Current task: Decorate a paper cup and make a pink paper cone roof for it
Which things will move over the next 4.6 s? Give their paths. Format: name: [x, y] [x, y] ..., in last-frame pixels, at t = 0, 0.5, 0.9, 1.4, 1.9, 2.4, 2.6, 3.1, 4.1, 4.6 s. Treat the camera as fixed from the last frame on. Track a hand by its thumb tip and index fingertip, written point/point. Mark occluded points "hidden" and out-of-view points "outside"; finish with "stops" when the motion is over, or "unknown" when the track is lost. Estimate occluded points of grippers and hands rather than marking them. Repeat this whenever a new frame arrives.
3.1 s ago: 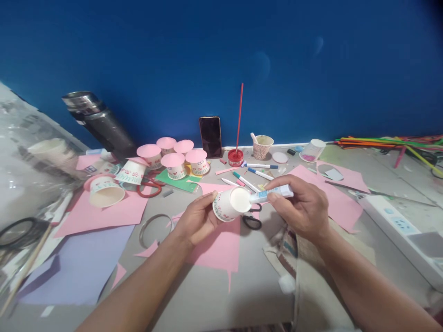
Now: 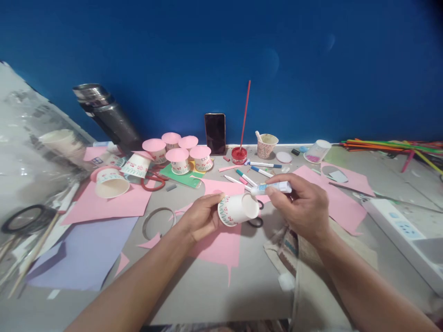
decorated white paper cup: [238, 208] [234, 210] [237, 213] [231, 201] [234, 207] [230, 198] [215, 179] [174, 205] [189, 204] [213, 215]
white and blue glue pen: [271, 188] [264, 212] [277, 196] [270, 202] [266, 209] [272, 176] [288, 159] [277, 180] hidden hidden
pink paper cone roof: hidden hidden hidden hidden hidden hidden [212, 208] [212, 208] [227, 175] [217, 201]
left hand: [229, 195]/[230, 196] [231, 194]/[228, 199] [229, 196]/[229, 198] [222, 188]/[228, 187] [225, 192]/[229, 194] [219, 186]/[227, 181] [201, 174]/[207, 164] [157, 201]/[167, 189] [174, 204]/[183, 193] [199, 207]/[209, 200]
right hand: [271, 187]/[267, 189] [263, 210]/[258, 213] [276, 196]/[271, 198] [269, 201]/[264, 206] [262, 209]/[258, 209] [276, 181]/[270, 175] [290, 166]/[284, 158] [278, 183]/[279, 184] [237, 178]/[243, 184] [226, 192]/[227, 190]

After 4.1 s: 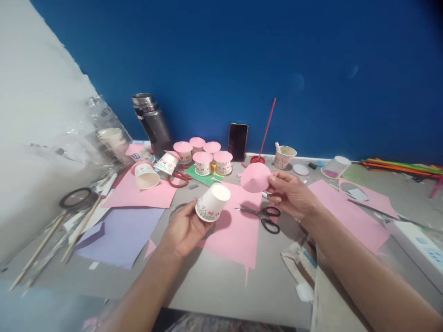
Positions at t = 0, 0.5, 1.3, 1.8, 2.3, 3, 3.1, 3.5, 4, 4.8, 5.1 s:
decorated white paper cup: [213, 202] [234, 214] [238, 221] [237, 220] [235, 221] [234, 212] [236, 209] [226, 187] [241, 190] [234, 199] [235, 199]
pink paper cone roof: [255, 177] [244, 199] [246, 206] [246, 206] [242, 207] [238, 196] [240, 192] [225, 164] [227, 172] [216, 191] [218, 190]
left hand: [200, 199]/[207, 191] [222, 205]/[230, 201] [227, 211]/[236, 207] [226, 211]/[235, 206] [226, 210]/[233, 203] [220, 207]/[231, 203] [220, 206]/[230, 203] [210, 196]/[216, 194] [215, 203]/[222, 209] [223, 200]/[223, 180] [221, 197]/[221, 179]
right hand: [264, 180]/[267, 187] [253, 192]/[250, 192] [250, 194]/[250, 194] [255, 194]/[250, 189] [246, 209]/[239, 198] [250, 201]/[250, 186] [257, 191]/[257, 184] [245, 205]/[243, 210] [249, 198]/[252, 215] [246, 221]/[248, 231] [247, 221]/[250, 232]

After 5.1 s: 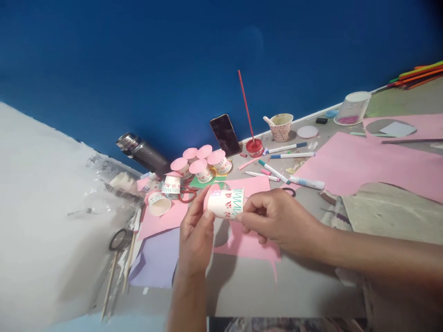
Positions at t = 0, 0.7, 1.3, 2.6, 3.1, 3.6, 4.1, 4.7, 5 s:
decorated white paper cup: [226, 203] [224, 207] [225, 204] [226, 200] [226, 200] [224, 204] [239, 192] stops
pink paper cone roof: [206, 200] [207, 204] [206, 202] [207, 202] [207, 203] [213, 216] [225, 230] [225, 230] [222, 226]
left hand: [210, 207]/[208, 186] [182, 201]/[204, 185] [196, 205]/[204, 187] [199, 206]/[205, 189] [196, 205]/[205, 187] [190, 203]/[206, 189] [215, 217]/[213, 206] [225, 244]/[227, 205] [224, 235]/[217, 202]
right hand: [245, 221]/[250, 234] [246, 225]/[253, 235] [246, 221]/[254, 232] [248, 213]/[259, 226] [248, 214]/[258, 227] [246, 215]/[249, 226] [254, 194]/[261, 205] stops

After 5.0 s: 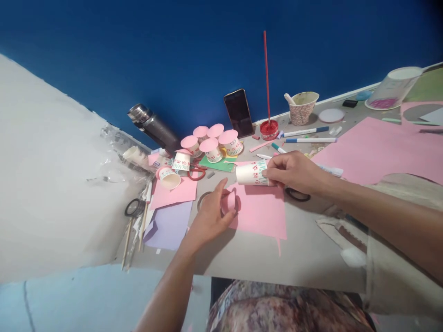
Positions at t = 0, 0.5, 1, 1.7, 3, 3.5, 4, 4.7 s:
decorated white paper cup: [253, 173] [236, 188] [239, 185] [240, 188] [237, 201] [238, 203] stops
pink paper cone roof: [230, 203] [218, 190] [220, 188] [218, 195] [220, 208] [223, 209] [223, 211] [225, 213]
left hand: [231, 211]/[226, 180] [218, 191]/[224, 180] [220, 190]/[222, 175] [203, 181]/[228, 176] [209, 187]/[227, 185] [212, 187]/[232, 185] [214, 186]/[233, 185] [218, 181]/[237, 186]
right hand: [267, 175]/[273, 184] [261, 194]/[271, 204] [261, 193]/[273, 205] [262, 194]/[274, 203] [258, 206]/[271, 218] [256, 210]/[268, 221] [256, 213]/[266, 224] [257, 219]/[267, 226]

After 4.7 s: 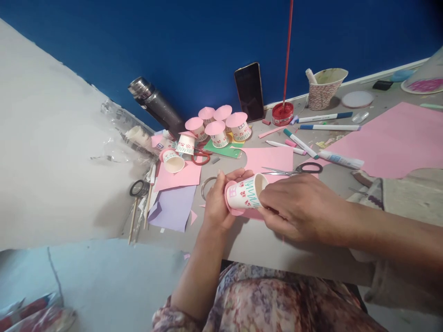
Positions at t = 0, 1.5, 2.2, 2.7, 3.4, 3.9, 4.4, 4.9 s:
decorated white paper cup: [246, 193] [249, 181] [252, 178] [255, 182] [257, 181] [257, 178] [264, 165] [254, 166]
pink paper cone roof: [230, 198] [231, 180] [231, 170] [234, 177] [234, 174] [251, 155] [273, 138] [262, 141]
left hand: [224, 165]/[243, 172] [221, 173]/[237, 167] [205, 174]/[212, 161] [237, 187]/[230, 154] [242, 178]/[249, 163] [253, 187]/[239, 146] [245, 174]/[253, 176] [244, 176]/[250, 179]
right hand: [263, 206]/[274, 214] [268, 197]/[280, 203] [259, 172]/[271, 185] [261, 176]/[275, 189] [263, 172]/[275, 185] [272, 164]/[283, 178] [271, 164]/[283, 173] [287, 130]/[289, 139]

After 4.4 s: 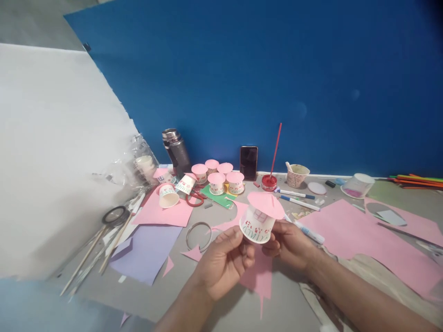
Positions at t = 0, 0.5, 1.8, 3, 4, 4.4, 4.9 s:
decorated white paper cup: [258, 224] [251, 223] [261, 236] [258, 237] [251, 231] [247, 226] [250, 231]
pink paper cone roof: [266, 205] [260, 206] [280, 229] [266, 220] [254, 213] [252, 209] [260, 217]
left hand: [244, 229]/[248, 232] [243, 231]/[245, 234] [258, 244]/[257, 255] [246, 238]/[250, 241] [243, 237]/[244, 237] [243, 236]/[243, 240] [249, 241]/[252, 246]
right hand: [262, 224]/[270, 235] [275, 200]/[276, 207] [284, 201]/[278, 198] [273, 229]/[262, 201] [278, 213]/[268, 198] [274, 209]/[269, 206] [265, 223]/[261, 200]

